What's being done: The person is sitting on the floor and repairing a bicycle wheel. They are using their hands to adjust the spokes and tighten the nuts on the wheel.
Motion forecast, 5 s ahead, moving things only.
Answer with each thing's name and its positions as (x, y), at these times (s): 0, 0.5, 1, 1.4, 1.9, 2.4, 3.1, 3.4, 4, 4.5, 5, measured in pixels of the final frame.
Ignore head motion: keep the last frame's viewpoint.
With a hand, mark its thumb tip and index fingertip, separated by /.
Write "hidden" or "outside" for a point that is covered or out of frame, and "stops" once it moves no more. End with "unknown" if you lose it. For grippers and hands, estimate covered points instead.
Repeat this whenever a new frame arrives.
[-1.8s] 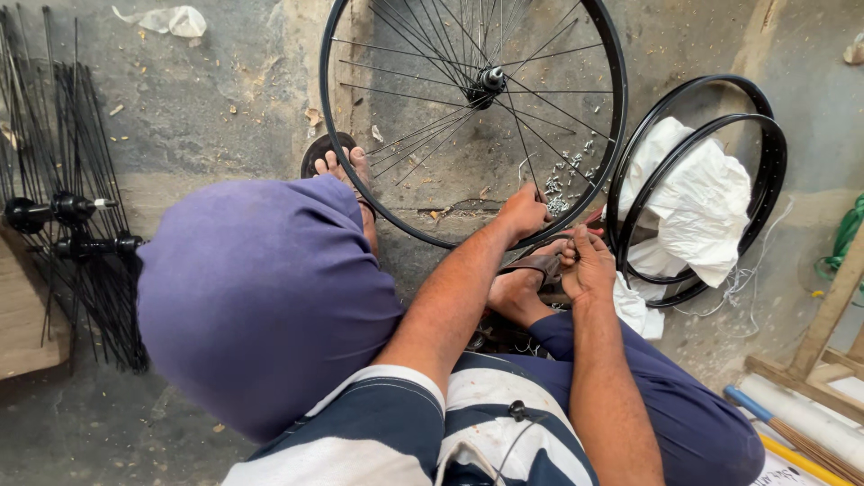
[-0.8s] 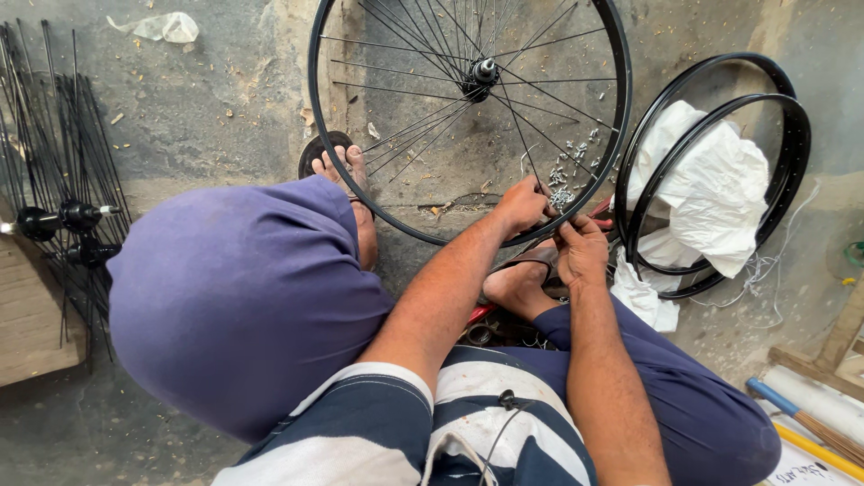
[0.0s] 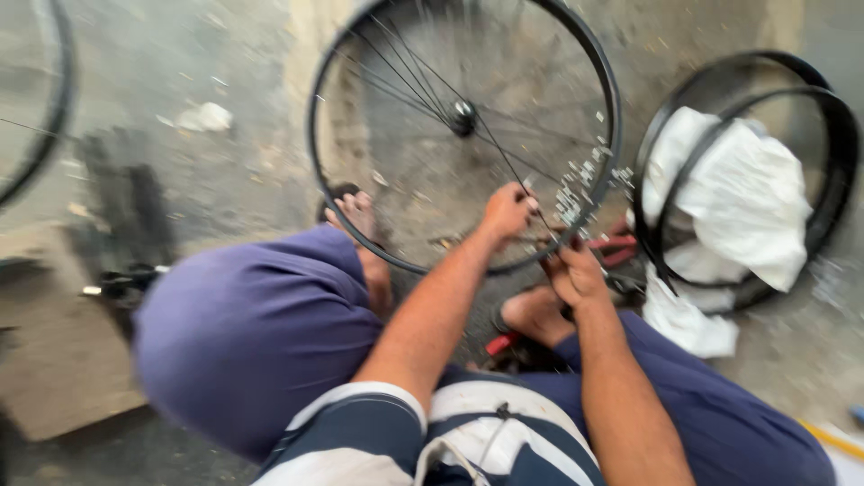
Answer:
partly laced black bicycle wheel: (463, 119) (458, 112) (466, 116) (453, 123) (450, 126) (448, 129) (447, 130) (452, 126) (457, 123) (471, 120) (473, 121)
left hand: (536, 199)/(535, 196) (529, 188)/(528, 189) (454, 55)/(448, 59) (333, 41)/(330, 28) (343, 21)/(341, 4) outside outside outside (350, 34)/(344, 16) (366, 0)/(357, 7) outside/(357, 9)
right hand: (560, 247)/(560, 229) (552, 226)/(544, 205) (558, 216)/(549, 205) (560, 225)/(549, 215) (562, 223)/(548, 213) (563, 223)/(547, 215) (566, 229)/(552, 220) (570, 226)/(556, 218) (572, 220)/(556, 211) (581, 224)/(568, 213) (584, 224)/(570, 215)

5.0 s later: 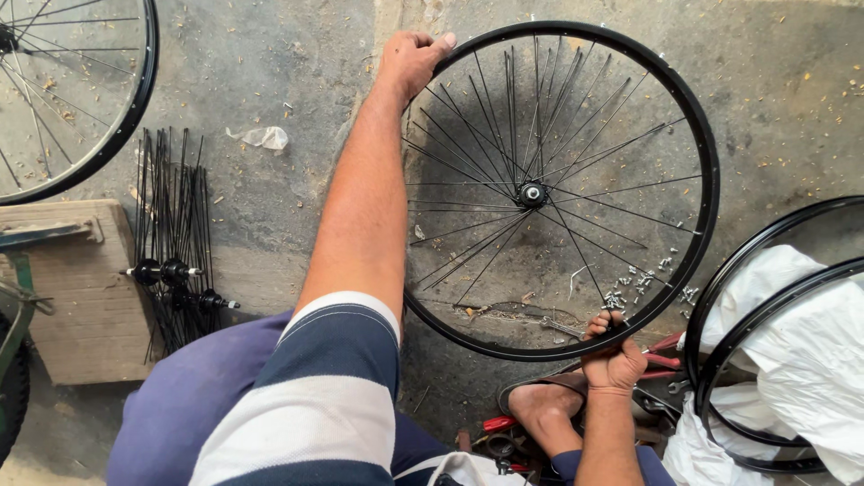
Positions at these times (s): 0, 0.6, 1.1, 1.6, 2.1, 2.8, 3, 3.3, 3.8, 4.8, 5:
partly laced black bicycle wheel: (535, 196) (533, 191) (533, 191) (532, 192) (531, 191) (535, 189) (536, 190) (533, 191) (529, 193) (507, 195) (510, 194)
left hand: (454, 38)/(441, 56) (452, 49)/(438, 63) (452, 51)/(439, 61) (450, 53)/(439, 62) (447, 42)/(444, 45) (431, 84)/(430, 65) (430, 84)/(428, 68) (427, 87)/(423, 72) (452, 55)/(458, 43) (582, 103)/(607, 86) (610, 283)/(612, 280)
right hand: (628, 332)/(616, 315) (631, 330)/(618, 314) (631, 329)/(618, 313) (632, 327)/(619, 313) (629, 326)/(616, 311) (628, 299)/(618, 293) (631, 309)/(619, 300) (631, 320)/(618, 307) (630, 316)/(614, 298) (618, 329)/(601, 314) (623, 325)/(605, 311)

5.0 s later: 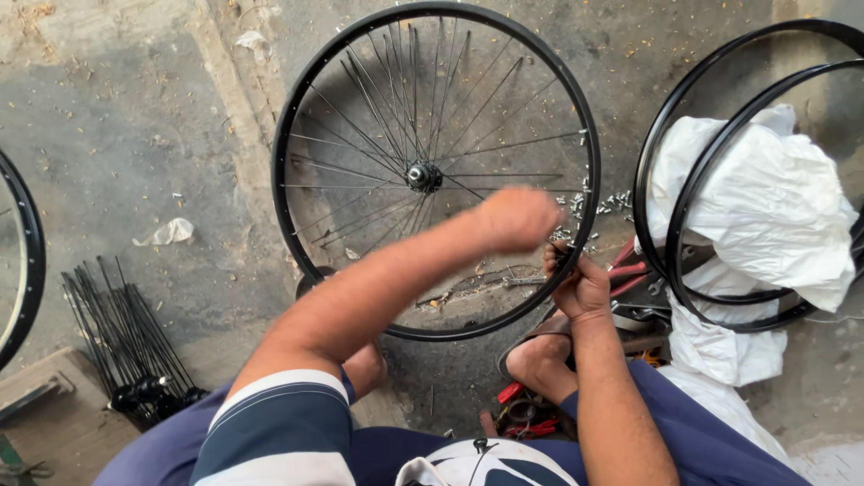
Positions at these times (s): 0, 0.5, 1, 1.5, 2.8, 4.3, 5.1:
left hand: (537, 220)/(540, 216) (557, 248)/(557, 243) (548, 250)/(558, 235) (551, 252)/(558, 228) (292, 135)/(283, 121) (291, 102)/(279, 102) (404, 219)/(389, 194)
right hand: (578, 250)/(558, 244) (587, 259)/(595, 251) (590, 254)/(573, 245) (590, 247)/(563, 246) (587, 244)/(568, 248) (584, 246)/(562, 247) (571, 230)/(540, 237)

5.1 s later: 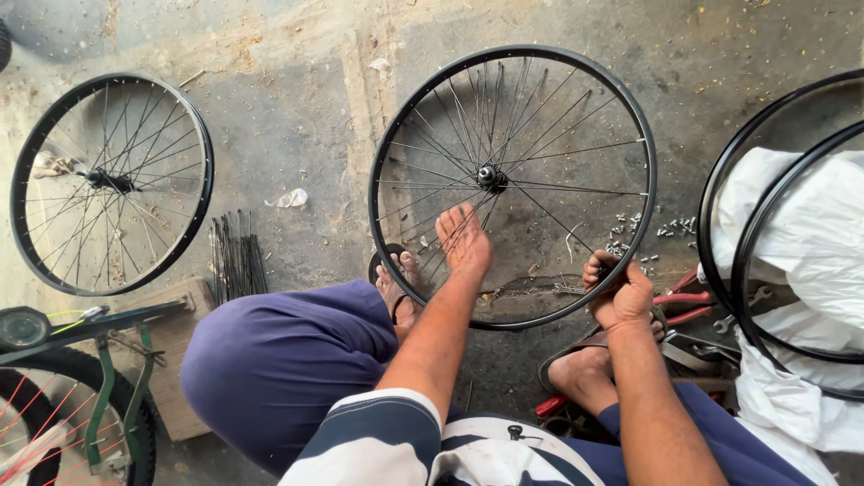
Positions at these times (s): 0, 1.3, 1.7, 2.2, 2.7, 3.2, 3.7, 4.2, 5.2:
partly laced black bicycle wheel: (494, 180) (494, 189) (495, 220) (498, 203) (508, 212) (502, 213) (497, 215) stops
left hand: (474, 225)/(465, 202) (515, 161)/(543, 177) (524, 219)/(527, 237) (577, 279)/(575, 269) (600, 294)/(594, 287) (589, 295)/(589, 288) (586, 296)/(588, 290) (585, 290)/(593, 280) (447, 126)/(436, 123)
right hand: (631, 253)/(600, 255) (635, 270)/(602, 270) (627, 306)/(595, 307) (629, 280)/(602, 279) (644, 285)/(634, 293) (640, 283)/(599, 288) (637, 277)/(604, 290) (635, 282)/(608, 295) (638, 282)/(609, 295)

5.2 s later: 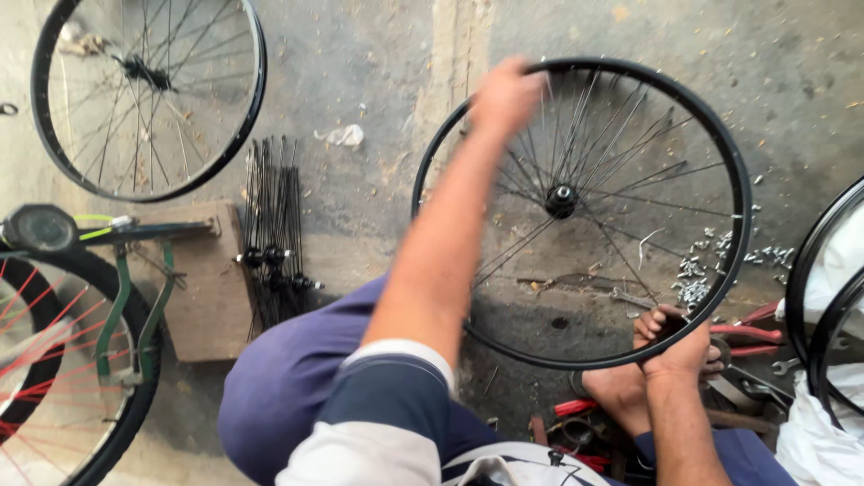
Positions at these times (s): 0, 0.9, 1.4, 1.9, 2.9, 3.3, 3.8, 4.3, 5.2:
partly laced black bicycle wheel: (563, 203) (563, 206) (560, 207) (561, 205) (557, 211) (554, 209) (549, 210) (556, 222) (553, 219)
left hand: (541, 87)/(527, 80) (447, 133)/(447, 120) (438, 142)/(434, 135) (430, 156)/(427, 151) (473, 97)/(480, 91) (532, 78)/(541, 54) (585, 71)/(605, 58) (683, 110)/(688, 120) (682, 110)/(688, 123)
right hand: (703, 304)/(666, 311) (693, 306)/(665, 315) (697, 306)/(662, 316) (700, 306)/(663, 317) (687, 309)/(658, 321) (686, 310)/(653, 324) (680, 317)/(646, 328) (690, 319)/(644, 325) (688, 322)/(643, 328)

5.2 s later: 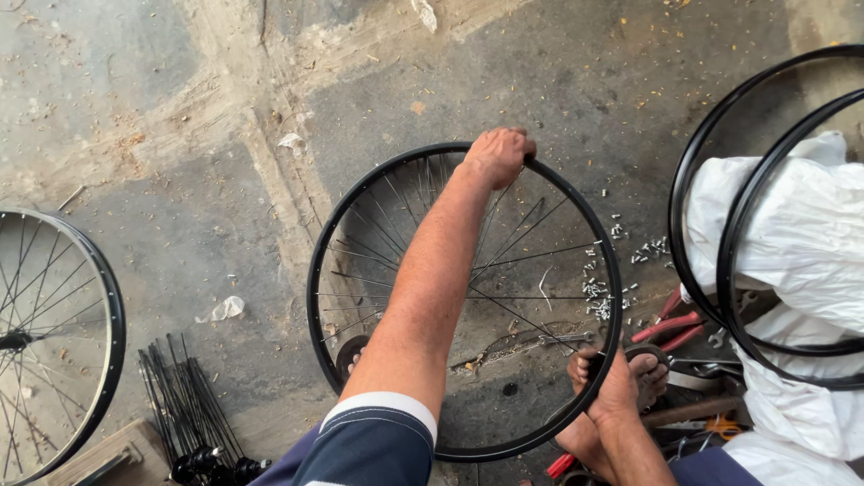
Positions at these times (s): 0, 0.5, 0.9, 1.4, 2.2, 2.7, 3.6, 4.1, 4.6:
left hand: (518, 151)/(530, 158) (516, 162)/(537, 158) (573, 186)/(569, 194) (494, 147)/(498, 138) (371, 181)/(369, 172) (359, 193)/(362, 182) (361, 192)/(357, 186) (358, 190)/(359, 183) (334, 228)/(326, 226)
right hand: (619, 332)/(584, 356) (619, 331)/(588, 356) (617, 332)/(588, 358) (615, 332)/(592, 352) (614, 327)/(602, 350) stops

